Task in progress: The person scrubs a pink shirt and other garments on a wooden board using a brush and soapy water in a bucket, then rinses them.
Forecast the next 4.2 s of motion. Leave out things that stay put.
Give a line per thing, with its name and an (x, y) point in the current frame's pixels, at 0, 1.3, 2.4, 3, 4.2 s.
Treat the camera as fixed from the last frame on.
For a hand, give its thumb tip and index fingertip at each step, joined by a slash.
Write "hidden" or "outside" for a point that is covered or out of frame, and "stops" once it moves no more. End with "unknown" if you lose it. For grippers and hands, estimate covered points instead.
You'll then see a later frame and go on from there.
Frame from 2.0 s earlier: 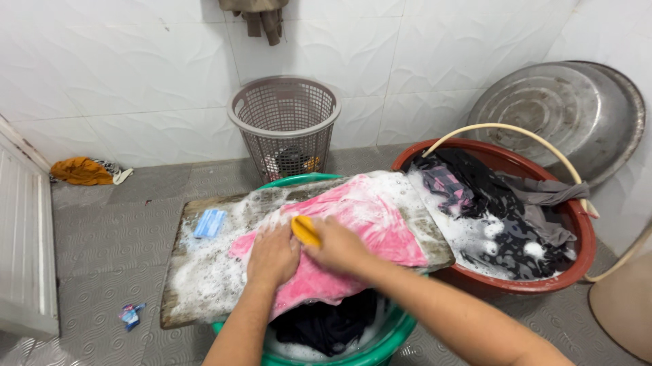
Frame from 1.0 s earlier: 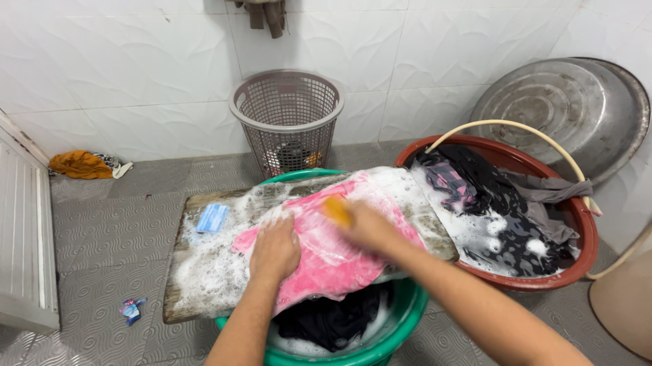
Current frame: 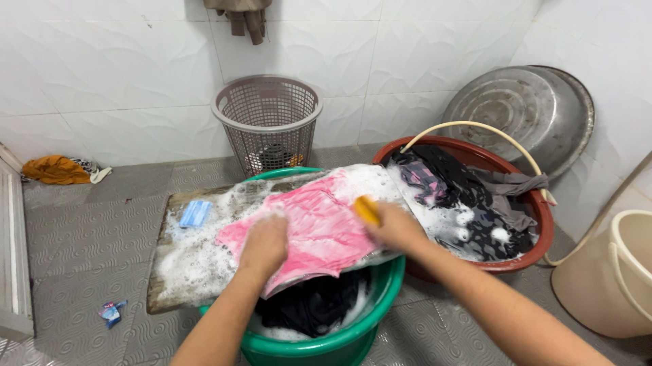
yellow scrub brush: (367, 211) (330, 254) (362, 204) (319, 244) (381, 175)
left hand: (279, 232)/(281, 216) (317, 302)/(322, 295) (311, 306)/(314, 298) (307, 303)/(309, 297) (314, 300)/(314, 296)
right hand: (366, 228)/(372, 221) (336, 272)/(336, 243) (357, 215)/(370, 202) (321, 264)/(324, 239) (378, 187)/(385, 180)

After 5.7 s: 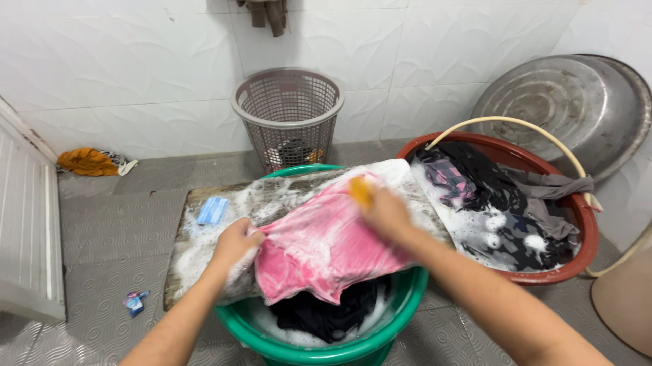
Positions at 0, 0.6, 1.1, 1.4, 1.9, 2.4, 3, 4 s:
pink cartoon-print shirt: (331, 239) (339, 227) (338, 226) (327, 239) (330, 239) (334, 236) (333, 216) (320, 225)
yellow scrub brush: (361, 192) (317, 228) (294, 244) (340, 198) (355, 181) (371, 151) (358, 168) (336, 187)
left hand: (259, 236)/(251, 235) (256, 256)/(270, 230) (257, 253)/(264, 228) (255, 250)/(264, 224) (250, 242)/(263, 217) (242, 228)/(260, 217) (280, 238)/(259, 231) (247, 256)/(252, 247)
right hand: (361, 207)/(366, 201) (323, 237)/(321, 211) (304, 264)/(307, 242) (338, 214)/(346, 212) (354, 197)/(370, 181) (369, 170)/(378, 152) (352, 183)/(360, 152) (328, 200)/(330, 183)

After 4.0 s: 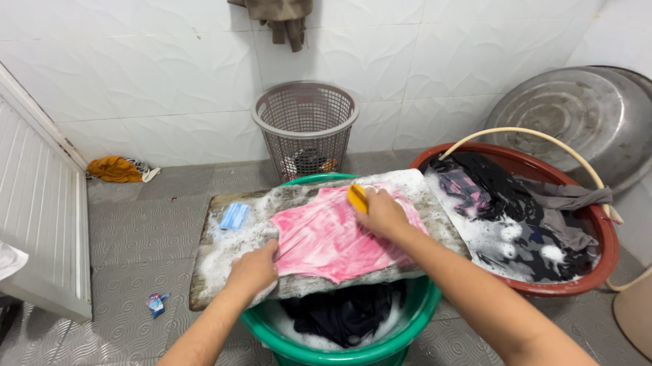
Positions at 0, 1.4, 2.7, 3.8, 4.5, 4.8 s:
pink cartoon-print shirt: (338, 236) (363, 237) (356, 257) (358, 249) (355, 271) (340, 274)
yellow scrub brush: (358, 199) (485, 246) stops
left hand: (269, 264)/(274, 255) (359, 204)/(358, 213) (313, 240)/(300, 227) (315, 217)/(313, 217) (372, 221)/(367, 179) (325, 202)/(328, 192)
right hand: (347, 212)/(349, 195) (380, 238)/(379, 210) (401, 221)/(412, 218) (401, 179)/(410, 183) (357, 201)/(358, 202) (371, 284)/(355, 272)

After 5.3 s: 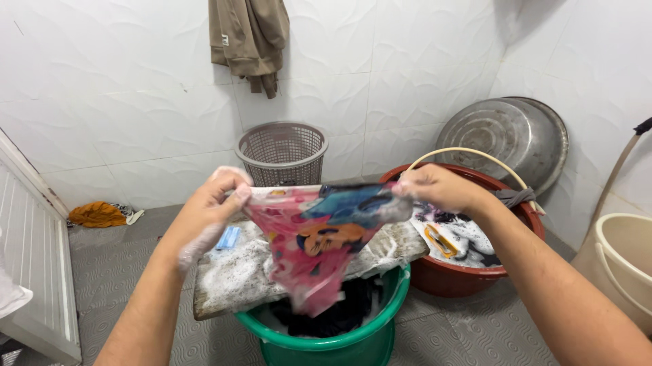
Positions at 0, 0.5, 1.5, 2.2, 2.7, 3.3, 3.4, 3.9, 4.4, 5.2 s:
pink cartoon-print shirt: (321, 239) (333, 244) (321, 239) (346, 252) (326, 277) (329, 244) (329, 244) (334, 247) (329, 250) (335, 251)
left hand: (252, 189)/(249, 196) (235, 181)/(237, 192) (264, 187)/(275, 188) (310, 253)/(310, 255) (313, 267)/(311, 278) (279, 240)/(271, 244) (283, 235)/(267, 237) (261, 213)/(258, 218) (256, 214)/(253, 214) (277, 203)/(276, 199)
right hand: (401, 196)/(404, 206) (410, 156)/(393, 169) (362, 234)/(352, 222) (381, 187)/(382, 187) (375, 259)/(365, 253) (395, 225)/(396, 221) (397, 214)/(396, 213) (400, 199)/(396, 192) (393, 205)/(396, 196) (402, 201)/(393, 199)

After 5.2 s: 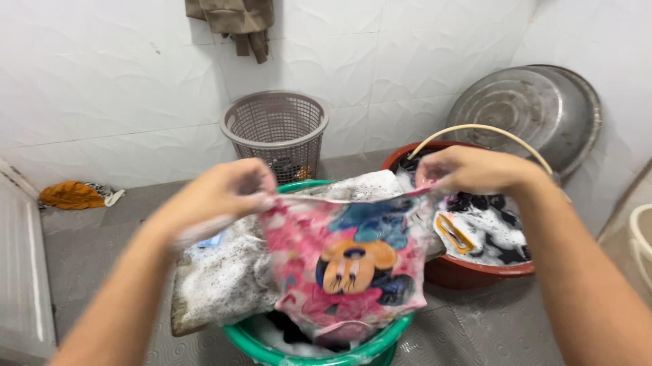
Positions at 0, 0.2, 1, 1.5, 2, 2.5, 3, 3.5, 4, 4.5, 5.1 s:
pink cartoon-print shirt: (346, 264) (341, 248) (342, 251) (349, 223) (336, 221) (336, 255) (336, 248) (322, 249) (326, 247) (329, 247) (334, 246)
left hand: (272, 205)/(270, 199) (286, 188)/(285, 177) (327, 169)/(321, 153) (301, 230)/(301, 232) (267, 184)/(264, 189) (301, 207)/(294, 205) (292, 207)/(289, 200) (253, 232)/(251, 232) (247, 227)/(250, 219) (265, 238)/(257, 236) (333, 243)/(326, 219)
right hand: (430, 200)/(418, 195) (401, 188)/(394, 176) (331, 185)/(320, 182) (380, 140)/(372, 140) (428, 147)/(418, 148) (406, 179)/(402, 185) (373, 185)/(377, 187) (340, 205)/(338, 201) (290, 241)/(285, 220) (360, 208)/(357, 199) (464, 242)/(464, 222)

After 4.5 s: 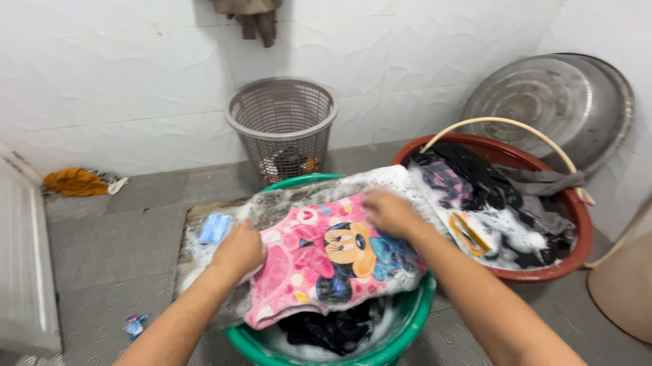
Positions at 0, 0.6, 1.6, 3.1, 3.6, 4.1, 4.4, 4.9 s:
pink cartoon-print shirt: (331, 256) (337, 256) (324, 259) (320, 256) (317, 257) (321, 257) stops
yellow scrub brush: (469, 234) (465, 236) (322, 241) (322, 226) (338, 215) (359, 206) (308, 246) (329, 250)
left hand: (261, 246)/(253, 243) (336, 254)/(329, 226) (304, 254)/(289, 227) (297, 258)/(284, 230) stops
right hand: (366, 214)/(362, 204) (476, 251)/(476, 229) (334, 243)/(336, 233) (326, 245)/(331, 223) (338, 233)/(348, 211) (358, 223)/(371, 206) (316, 261)/(316, 229) (328, 263)/(334, 243)

